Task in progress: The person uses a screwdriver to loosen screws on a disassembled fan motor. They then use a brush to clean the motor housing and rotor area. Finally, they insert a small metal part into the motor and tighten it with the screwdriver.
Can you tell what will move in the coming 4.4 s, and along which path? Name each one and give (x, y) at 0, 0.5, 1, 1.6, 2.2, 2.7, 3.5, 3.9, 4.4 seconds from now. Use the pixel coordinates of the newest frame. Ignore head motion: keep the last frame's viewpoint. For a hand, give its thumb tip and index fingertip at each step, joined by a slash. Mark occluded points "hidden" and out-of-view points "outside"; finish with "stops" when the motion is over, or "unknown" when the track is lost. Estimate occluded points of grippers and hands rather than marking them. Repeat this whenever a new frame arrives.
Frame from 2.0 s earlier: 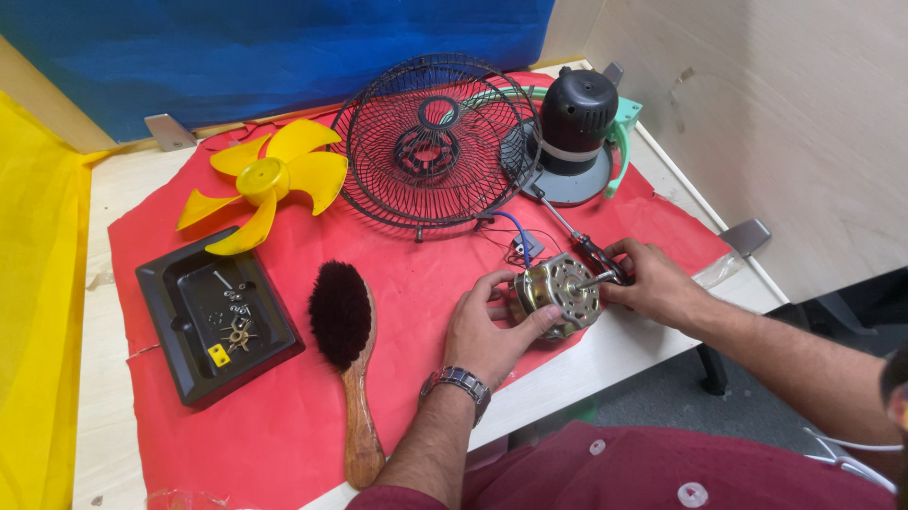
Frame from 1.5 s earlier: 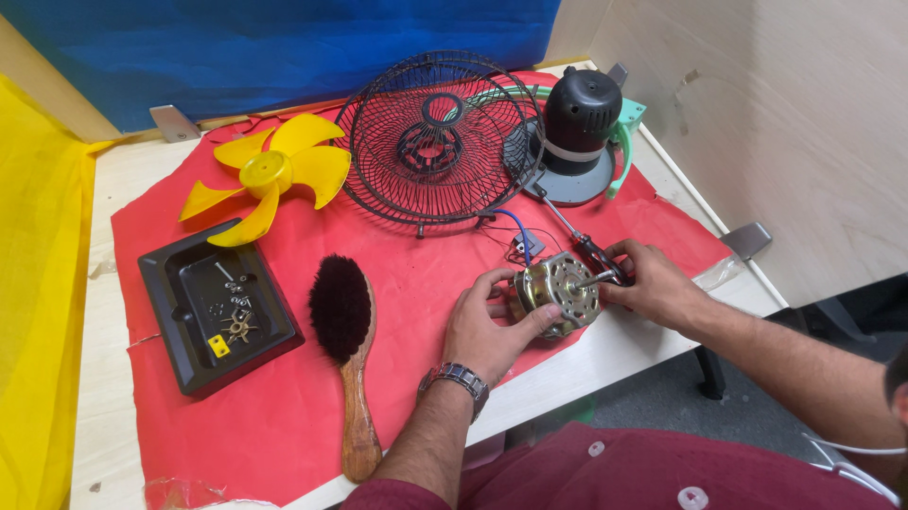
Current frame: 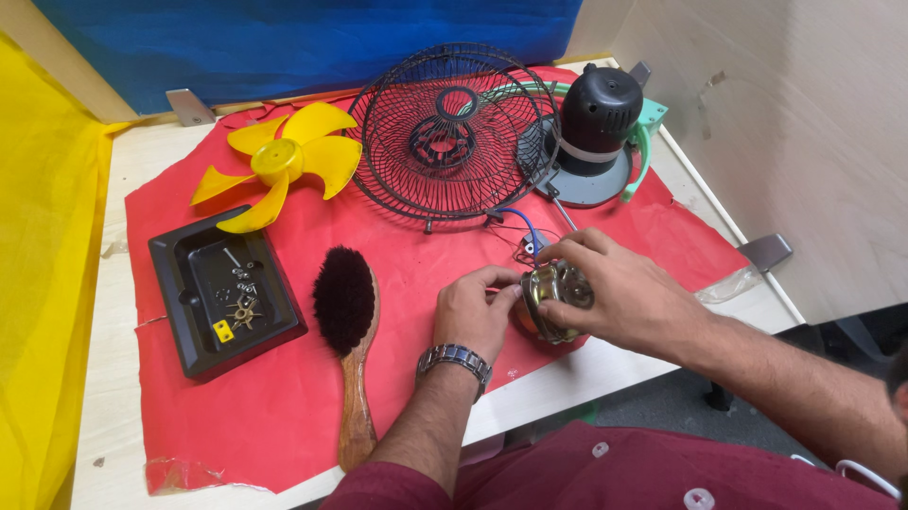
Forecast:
metal fan motor with wires: (556, 300) (548, 311) (553, 306) (548, 301) (515, 303) (508, 324) (458, 295) (455, 306) (452, 395)
left hand: (515, 287)/(514, 279) (516, 297)/(514, 289) (526, 288)/(522, 282) (515, 276)/(512, 271) (545, 340)/(485, 265) (533, 356)/(501, 295) (421, 262)/(443, 254) (432, 276)/(437, 271) (440, 362)/(437, 344)
right hand: (546, 311)/(542, 257) (550, 317)/(536, 274) (562, 306)/(541, 265) (548, 293)/(534, 256) (547, 256)/(521, 249) (522, 252)/(516, 238) (491, 351)/(482, 235) (484, 322)/(464, 254) (413, 259)/(410, 249)

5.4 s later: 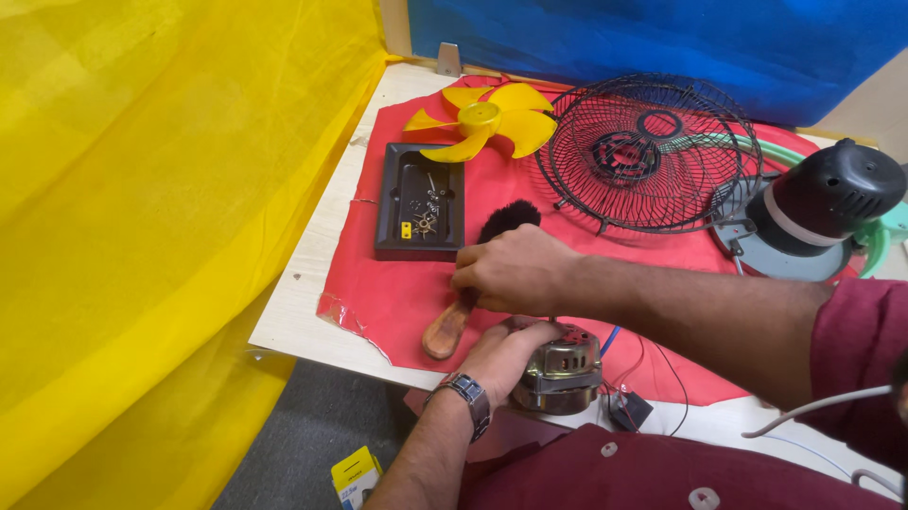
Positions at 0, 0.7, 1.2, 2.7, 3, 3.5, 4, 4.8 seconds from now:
metal fan motor with wires: (556, 368) (561, 300) (569, 272) (572, 262) (575, 256) (580, 268) (586, 266) (583, 258)
wooden brush with black bristles: (490, 258) (665, 208) (673, 292) (666, 228) (666, 224) (653, 235) (655, 230) (679, 223)
left hand: (556, 321)/(564, 331) (547, 256)/(555, 269) (560, 228)/(556, 239) (560, 247)/(559, 226) (559, 234)/(547, 214) (569, 228)/(572, 219) (583, 247)/(586, 246) (598, 264)/(537, 219)
right hand: (479, 301)/(469, 289) (751, 188)/(752, 175) (759, 321)/(744, 312) (723, 281)/(716, 250) (723, 281)/(726, 248) (722, 279)/(719, 238) (734, 282)/(724, 244) (750, 278)/(743, 239)

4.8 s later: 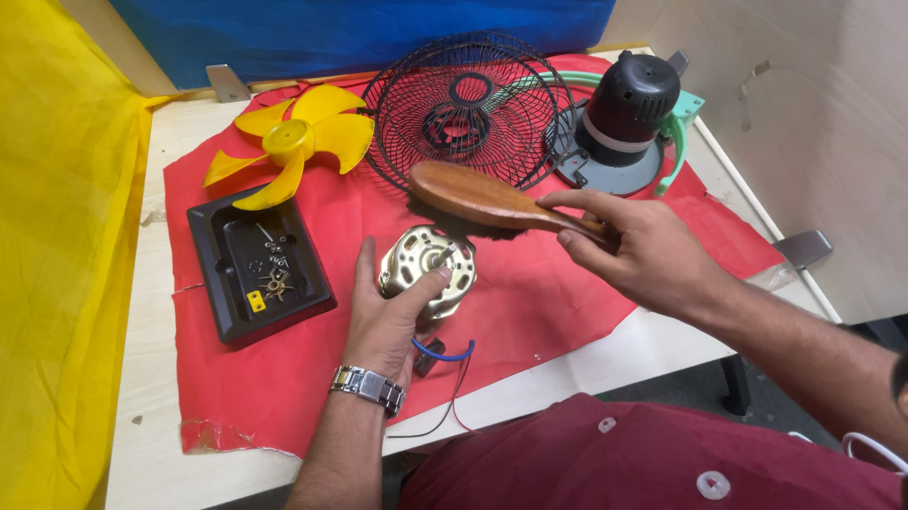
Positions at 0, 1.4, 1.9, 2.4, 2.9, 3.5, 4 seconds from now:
metal fan motor with wires: (428, 272) (429, 268) (421, 253) (420, 251) (421, 260) (419, 253) (415, 255)
wooden brush with black bristles: (497, 205) (489, 220) (506, 215) (509, 220) (480, 209) (502, 219) (503, 223)
left hand: (441, 278)/(372, 248) (375, 233)/(428, 239) (366, 223)/(415, 222) (372, 217)/(396, 212) (378, 223)/(401, 209) (362, 219)/(396, 212) (352, 229)/(391, 220)
right hand: (566, 240)/(549, 205) (567, 258)/(548, 219) (567, 255)/(552, 225) (563, 257)/(550, 232) (559, 257)/(541, 213) (560, 266)/(544, 234) (558, 270)/(547, 231)

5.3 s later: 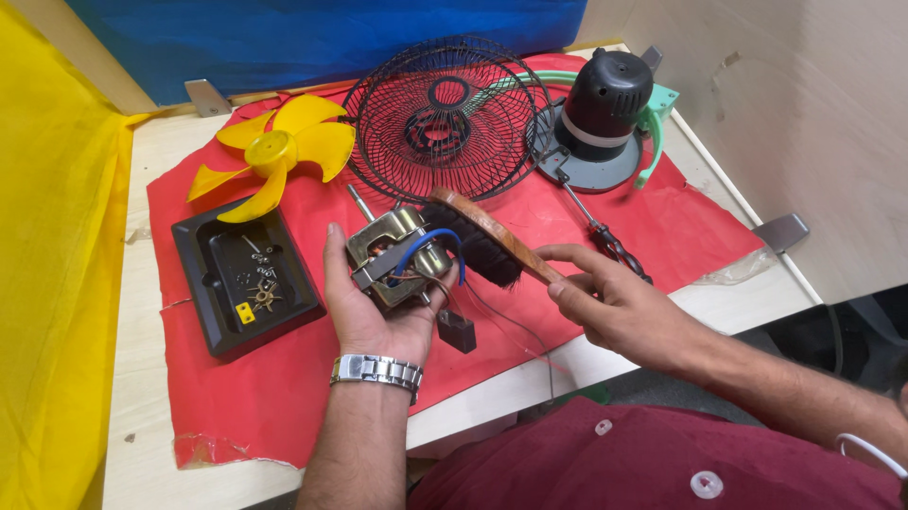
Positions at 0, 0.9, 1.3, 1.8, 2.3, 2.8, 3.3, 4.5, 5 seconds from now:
metal fan motor with wires: (397, 259) (415, 266) (410, 257) (418, 256) (415, 238) (401, 223) (403, 214) (412, 224) (411, 232)
wooden brush with black bristles: (497, 246) (487, 223) (496, 219) (502, 226) (497, 212) (485, 205) (489, 199) (517, 207) (636, 216)
left hand: (323, 228)/(383, 221) (296, 235)/(410, 226) (340, 221)/(400, 213) (338, 232)/(411, 222) (383, 241)/(418, 220) (332, 198)/(412, 198) (338, 203)/(402, 179) (341, 202)/(414, 195) (375, 189)/(420, 201)
right hand: (549, 284)/(534, 260) (550, 284)/(532, 247) (558, 273)/(542, 240) (557, 279)/(543, 248) (549, 271)/(536, 236) (545, 293)/(535, 229) (548, 287)/(538, 238) (589, 261)/(549, 231) (661, 239)/(622, 245)

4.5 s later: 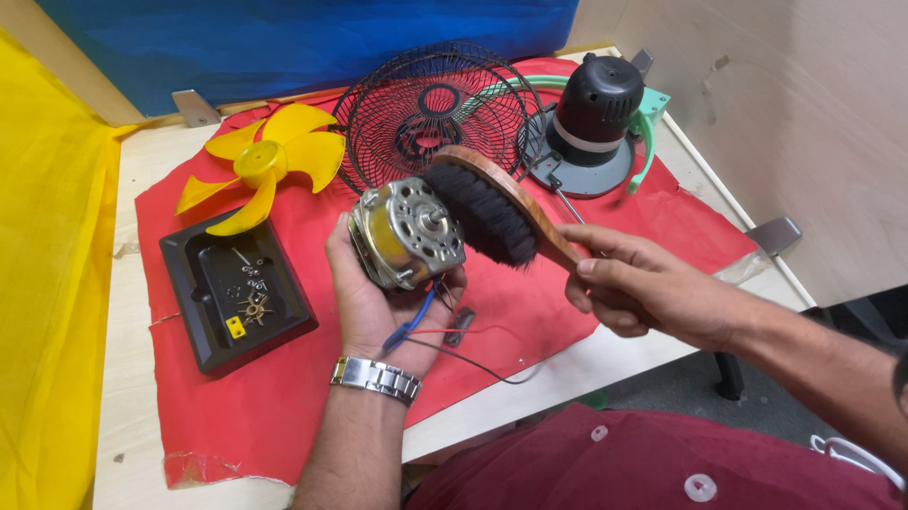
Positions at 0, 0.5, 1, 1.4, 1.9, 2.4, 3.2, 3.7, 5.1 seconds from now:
metal fan motor with wires: (406, 234) (405, 242) (449, 252) (451, 264) (448, 278) (457, 290) (464, 280) (470, 276) (489, 258)
wooden brush with black bristles: (511, 215) (631, 220) (716, 206) (683, 206) stops
left hand: (334, 213)/(408, 205) (367, 200)/(413, 210) (472, 222)/(415, 228) (483, 234)/(420, 250) (482, 249)/(411, 265) (418, 263)/(400, 271) (297, 202)/(277, 168) (376, 84)/(383, 92) (522, 266)/(464, 217)
right hand: (584, 267)/(545, 238) (657, 243)/(618, 249) (714, 239)/(675, 247) (689, 230)/(685, 238) (534, 258)/(518, 217) (451, 322)/(454, 239) (457, 320)/(463, 239) (460, 311)/(469, 240) (579, 264)/(574, 232)

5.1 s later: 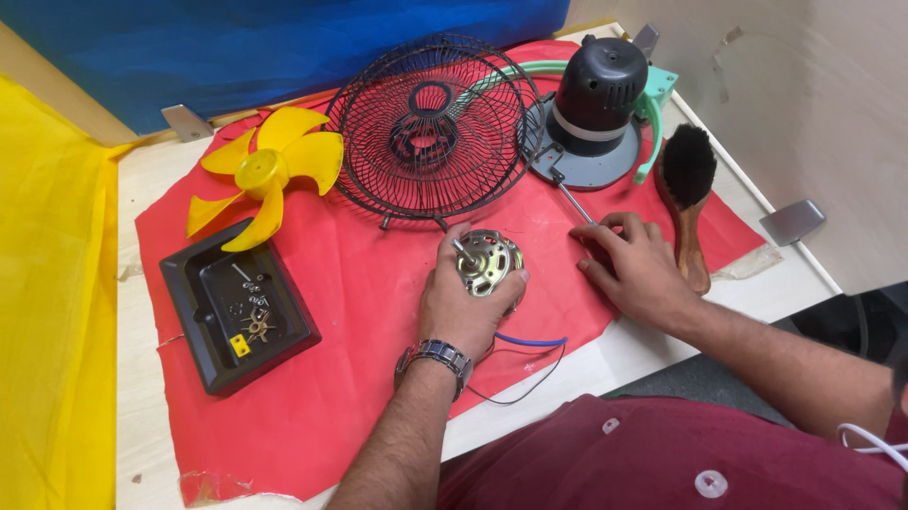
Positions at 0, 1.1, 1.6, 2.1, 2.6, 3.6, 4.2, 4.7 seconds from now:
metal fan motor with wires: (488, 269) (480, 273) (447, 277) (474, 259) (472, 253) (472, 252) (461, 273) (440, 285)
small flat metal bracket: (549, 166) (547, 174) (559, 183) (515, 230) (505, 224) (489, 236) (500, 190) (488, 232)
left hand: (522, 278)/(461, 228) (509, 282)/(452, 233) (426, 249)/(444, 255) (428, 247)/(475, 251) (383, 209)/(371, 219) (511, 273)/(440, 225) (489, 308)/(425, 258) (473, 319)/(401, 271)
right hand: (582, 269)/(576, 235) (563, 197)/(550, 177) (577, 184)/(575, 180) (541, 232)/(524, 232) (531, 233)/(518, 236) (519, 236)/(504, 243) (532, 200)/(527, 198) (495, 237)/(482, 186)

